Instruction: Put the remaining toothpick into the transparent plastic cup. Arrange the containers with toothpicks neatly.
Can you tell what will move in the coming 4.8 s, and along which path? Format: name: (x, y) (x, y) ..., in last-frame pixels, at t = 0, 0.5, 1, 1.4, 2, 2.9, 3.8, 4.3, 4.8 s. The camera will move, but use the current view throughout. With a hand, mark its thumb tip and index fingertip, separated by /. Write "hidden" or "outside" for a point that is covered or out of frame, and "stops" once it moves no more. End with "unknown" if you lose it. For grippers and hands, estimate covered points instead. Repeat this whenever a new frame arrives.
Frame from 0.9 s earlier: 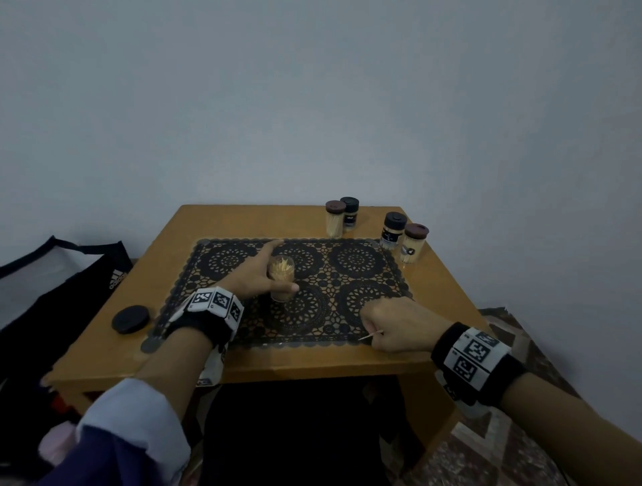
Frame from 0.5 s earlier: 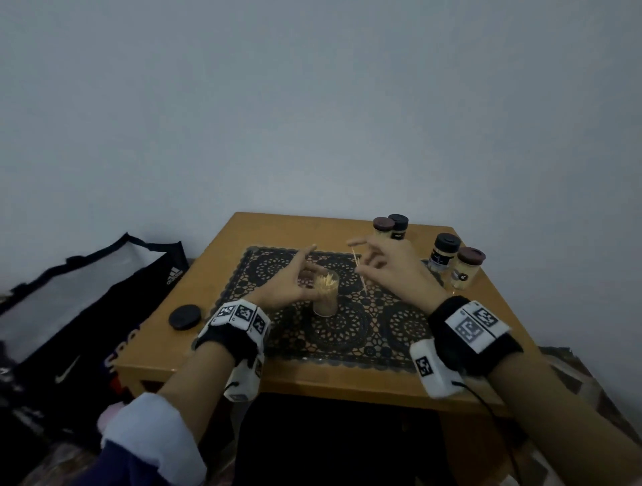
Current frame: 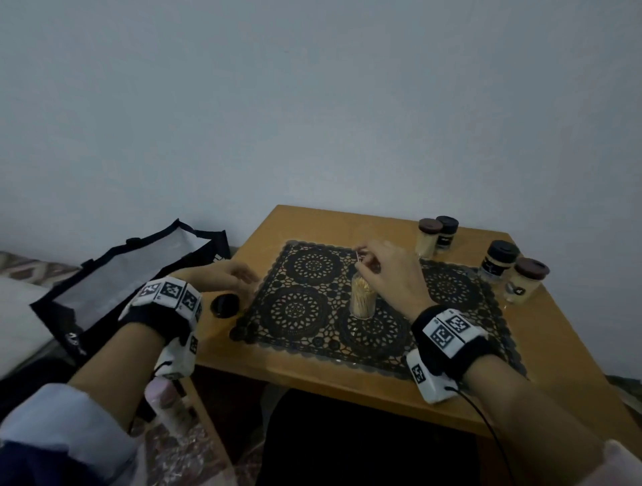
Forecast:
transparent plastic cup of toothpicks: (363, 298) (363, 298) (363, 298) (363, 299) (363, 301) (307, 225) stops
black round lid: (225, 305) (253, 282) (367, 272) (370, 274) (371, 280) (307, 209) stops
brown-lidded toothpick jar: (427, 238) (427, 238) (427, 238) (427, 238) (427, 238) (383, 219) (356, 216) (356, 216) (357, 223)
brown-lidded toothpick jar with label: (524, 281) (524, 281) (524, 281) (524, 281) (524, 281) (524, 281) (524, 281) (516, 283) (403, 228)
left hand: (251, 292)/(258, 279) (268, 287)/(266, 269) (376, 284)/(373, 267) (376, 291)/(376, 272) (365, 306)/(375, 280) (311, 228)/(309, 208) (357, 215)/(363, 193) (390, 219)/(401, 205) (357, 217)/(361, 211)
right hand: (356, 261)/(353, 250) (367, 268)/(356, 262) (374, 307)/(377, 270) (362, 306)/(374, 305) (387, 296)/(381, 275) (387, 228)/(385, 213) (396, 225)/(409, 190) (513, 292)/(522, 273) (404, 234)/(404, 211)

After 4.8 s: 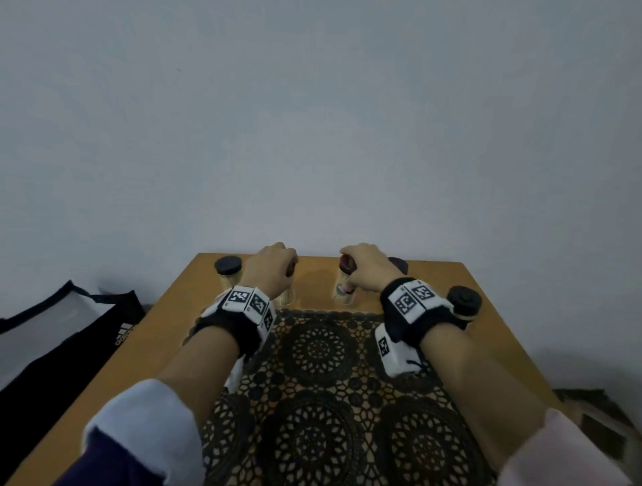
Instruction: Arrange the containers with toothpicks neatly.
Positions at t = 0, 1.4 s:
brown-lidded toothpick jar with label: (345, 280) (330, 280)
black-lidded toothpick jar: (397, 271) (397, 285)
black-lidded jar with black label: (462, 307) (429, 287)
left hand: (289, 270)/(294, 260) (391, 281)/(406, 264)
right hand: (347, 288)/(345, 257) (417, 302)/(417, 262)

